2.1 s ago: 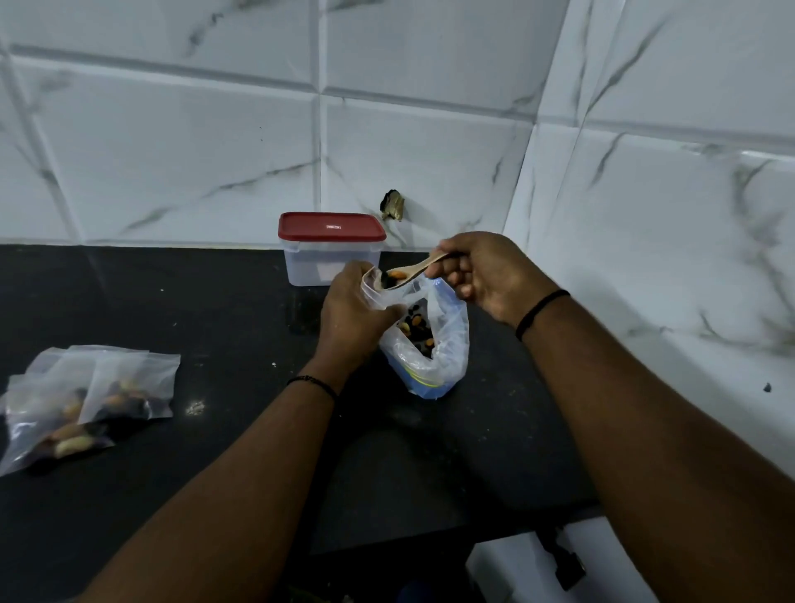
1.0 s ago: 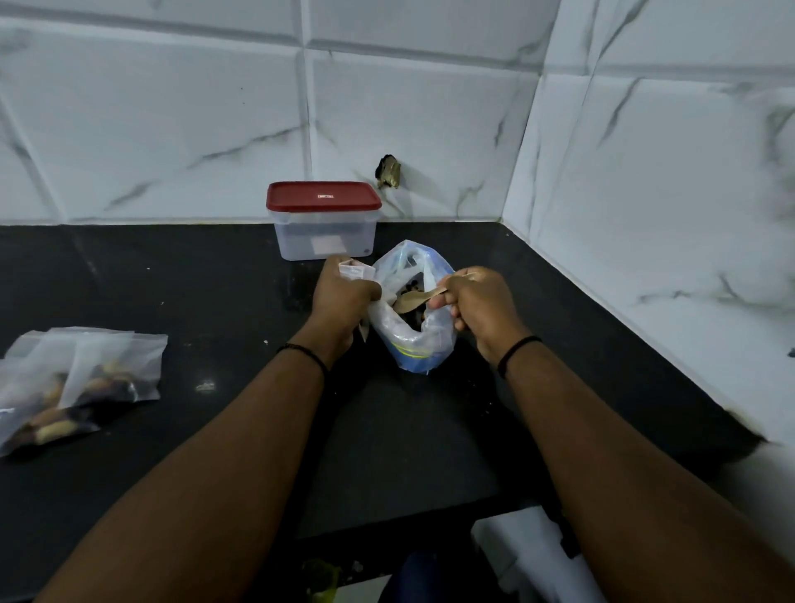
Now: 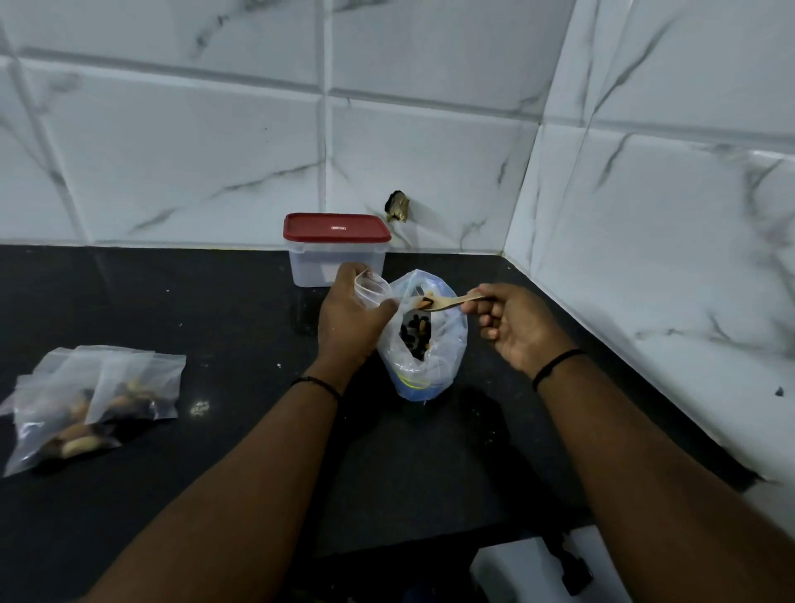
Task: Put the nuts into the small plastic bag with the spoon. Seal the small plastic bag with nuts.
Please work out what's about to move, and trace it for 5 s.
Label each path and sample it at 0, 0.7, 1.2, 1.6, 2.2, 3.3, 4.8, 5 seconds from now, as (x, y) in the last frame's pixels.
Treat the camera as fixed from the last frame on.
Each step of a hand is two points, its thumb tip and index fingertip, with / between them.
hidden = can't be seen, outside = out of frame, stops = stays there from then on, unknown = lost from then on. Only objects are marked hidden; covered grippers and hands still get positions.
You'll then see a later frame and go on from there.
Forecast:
wooden spoon: (450, 301) (398, 250) (383, 260) (448, 293) (435, 327) (423, 331) stops
small clear plastic bag: (374, 292) (376, 288) (371, 289) (359, 285) (364, 289) (260, 317) (271, 334) (275, 337)
left hand: (397, 300)/(374, 277) (391, 302)/(378, 280) (391, 299)/(377, 275) (385, 295)/(364, 274) (401, 295)/(366, 275) (245, 284)/(249, 285) (249, 295)/(252, 300) (260, 307)/(262, 311)
right hand: (478, 292)/(468, 297) (404, 240)/(402, 250) (388, 256)/(381, 257) (480, 274)/(469, 286) (461, 300)/(474, 302) (264, 287)/(269, 291) (275, 305)/(279, 303) (279, 303)/(281, 306)

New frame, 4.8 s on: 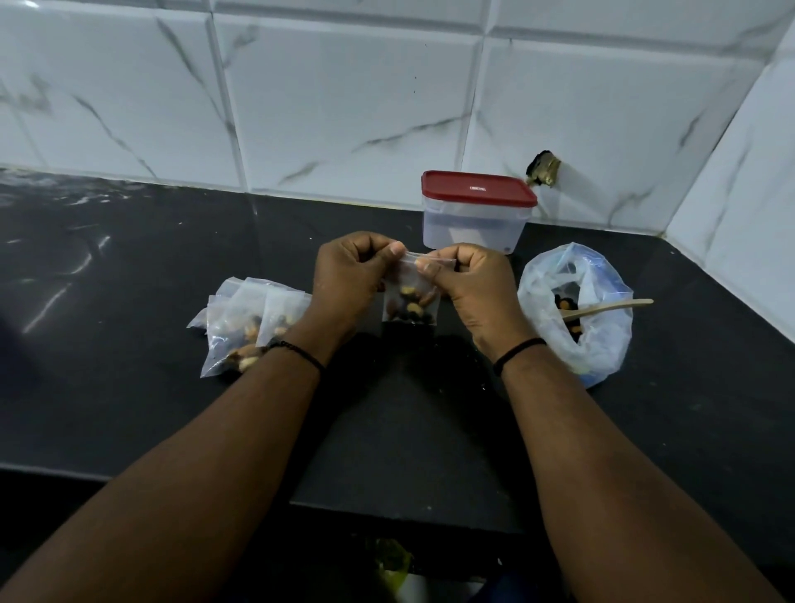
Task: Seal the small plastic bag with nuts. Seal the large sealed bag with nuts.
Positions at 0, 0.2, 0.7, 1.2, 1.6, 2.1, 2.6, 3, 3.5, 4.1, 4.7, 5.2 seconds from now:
wooden spoon: (602, 308) (602, 308) (602, 308) (602, 308) (602, 308) (602, 308) (633, 308) (719, 259) (470, 258) (483, 271) stops
small clear plastic bag: (411, 292) (415, 296) (404, 302) (280, 308) (266, 322) (278, 305) stops
large blue-zip bag of nuts: (576, 316) (576, 316) (576, 316) (576, 316) (576, 316) (576, 316) (576, 316) (576, 316) (576, 316) (596, 317) (603, 299) (562, 317)
left hand: (397, 249)/(400, 255) (408, 263)/(407, 268) (399, 263)/(400, 268) (239, 282)/(232, 278) (239, 291)/(231, 265) (491, 272)/(472, 307) (558, 285)/(526, 310) (551, 310)/(553, 325) (419, 269)/(430, 278) (574, 252)/(561, 259) (553, 221)/(554, 255) (496, 270)/(493, 265)
right hand: (422, 263)/(425, 261) (426, 262)/(427, 265) (426, 270)/(421, 274) (305, 261)/(316, 281) (298, 265)/(316, 276) (619, 263)/(616, 286) (619, 295)/(640, 310) (693, 247)/(687, 262) (497, 254)/(493, 257) (632, 296)/(649, 318) (619, 290)/(625, 298) (619, 308)/(633, 307)

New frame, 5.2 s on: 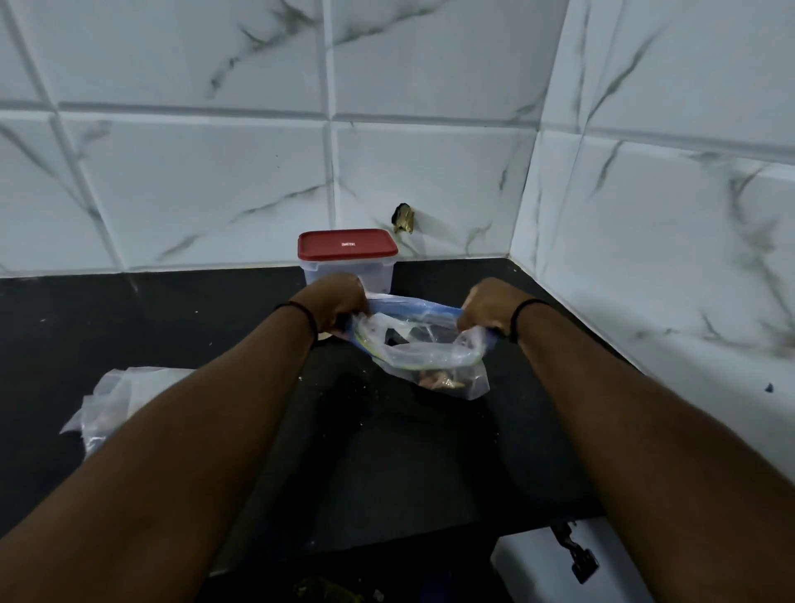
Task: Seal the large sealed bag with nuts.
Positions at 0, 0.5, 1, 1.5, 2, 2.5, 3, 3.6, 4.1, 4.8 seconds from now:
large blue-zip bag of nuts: (422, 346) (425, 328) (426, 323) (425, 327) (418, 344) (420, 337) (421, 342) (413, 327) (418, 323) (438, 308)
left hand: (366, 316)/(364, 312) (380, 297)/(371, 299) (378, 306)/(382, 307) (363, 299)/(359, 300) (351, 312)/(351, 312) (360, 283)/(350, 294) (354, 296)/(350, 297) (353, 281)/(346, 291) (336, 285)/(339, 276) (357, 267)/(357, 271)
right hand: (460, 331)/(470, 329) (463, 324)/(463, 327) (464, 301)/(464, 310) (468, 294)/(473, 297) (468, 324)/(469, 314) (473, 286)/(470, 295) (472, 310)/(475, 302) (470, 314)/(473, 302) (502, 297)/(501, 294) (505, 259)/(508, 261)

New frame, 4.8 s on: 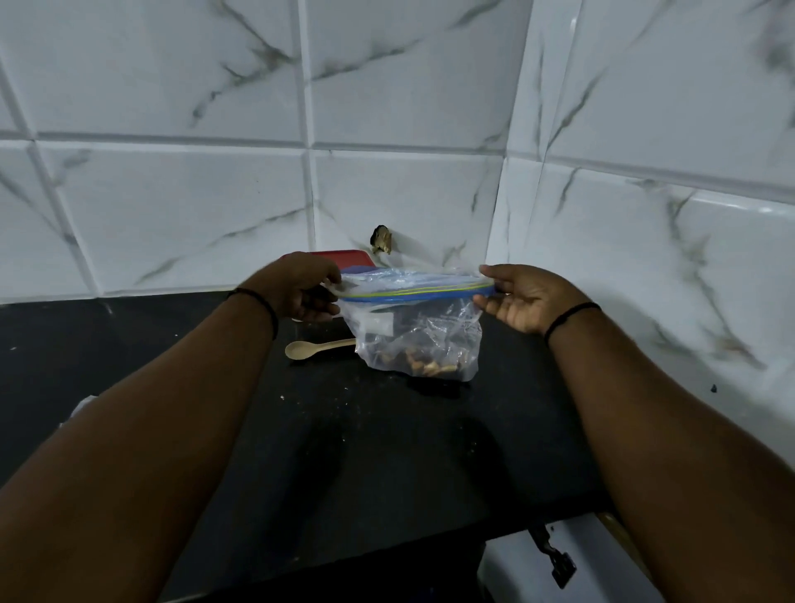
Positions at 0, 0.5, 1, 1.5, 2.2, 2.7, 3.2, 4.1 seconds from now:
large blue-zip bag of nuts: (415, 324) (422, 331) (422, 321) (407, 332) (399, 316) (389, 321) (389, 325) (390, 319)
left hand: (337, 287)/(336, 291) (349, 285)/(339, 278) (367, 251)/(358, 264) (366, 287)/(372, 294) (358, 289)/(354, 299) (355, 292)/(351, 306) (354, 296)/(353, 308) (345, 294)/(338, 310)
right hand: (476, 276)/(479, 279) (485, 289)/(480, 290) (465, 265)/(472, 263) (369, 253)/(368, 250) (381, 203)/(402, 217) (403, 210)/(404, 222) (371, 255)/(385, 235) (390, 232)/(397, 229)

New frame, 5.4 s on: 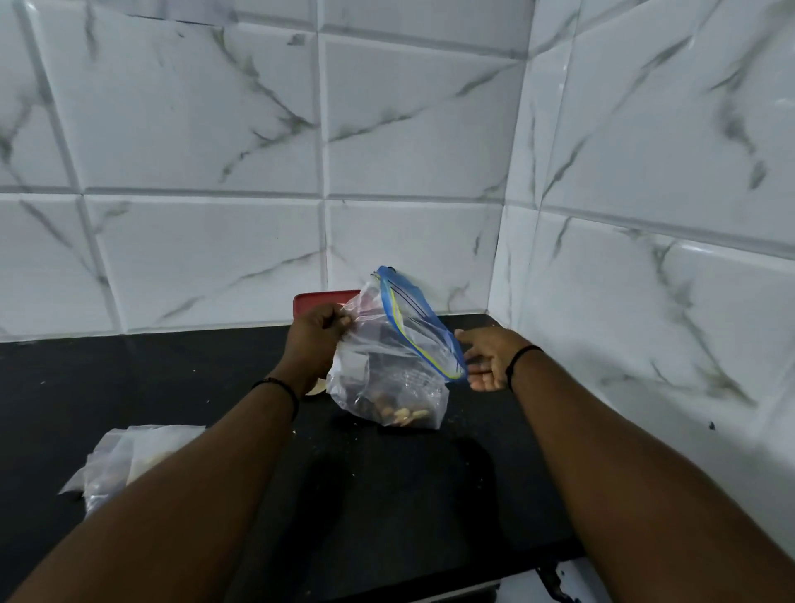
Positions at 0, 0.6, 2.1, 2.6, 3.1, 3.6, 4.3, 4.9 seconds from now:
large blue-zip bag of nuts: (394, 354) (404, 360) (397, 366) (405, 360) (405, 363) (408, 347) (418, 325) (422, 339)
left hand: (343, 322)/(350, 328) (399, 299)/(394, 272) (405, 271)/(406, 289) (409, 296)/(408, 297) (411, 297)/(426, 292) (360, 301)/(352, 291) (364, 239)/(360, 241) (380, 257)/(378, 257)
right hand: (453, 335)/(456, 359) (446, 321)/(454, 320) (431, 346)/(435, 351) (446, 343)/(451, 346) (443, 332)/(456, 317) (470, 274)/(468, 271) (514, 254)/(508, 256) (390, 278)/(406, 267)

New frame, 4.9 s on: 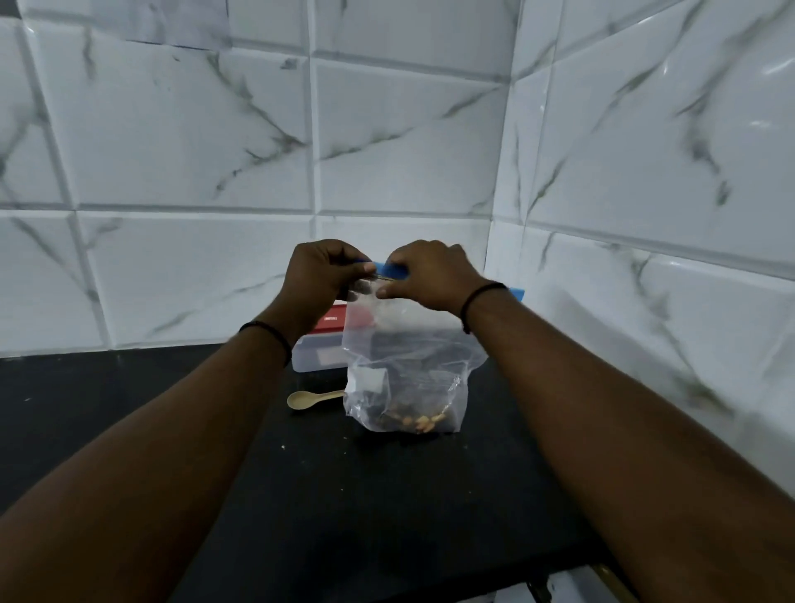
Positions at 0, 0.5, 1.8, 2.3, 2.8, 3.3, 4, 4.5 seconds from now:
large blue-zip bag of nuts: (410, 349) (396, 344) (439, 335) (436, 420) (434, 437) (430, 444) (440, 423) (448, 407)
left hand: (368, 269)/(365, 269) (325, 246)/(324, 250) (364, 293)/(372, 307) (363, 378)/(362, 390) (422, 405)/(422, 395) (419, 431)/(415, 408) (433, 414)/(428, 384) (440, 391)/(440, 377)
right hand: (378, 289)/(394, 278) (462, 278)/(466, 281) (516, 289)/(504, 300) (515, 394)/(518, 401) (434, 405)/(437, 395) (436, 431)/(439, 408) (451, 448)/(446, 402) (451, 401)/(466, 386)

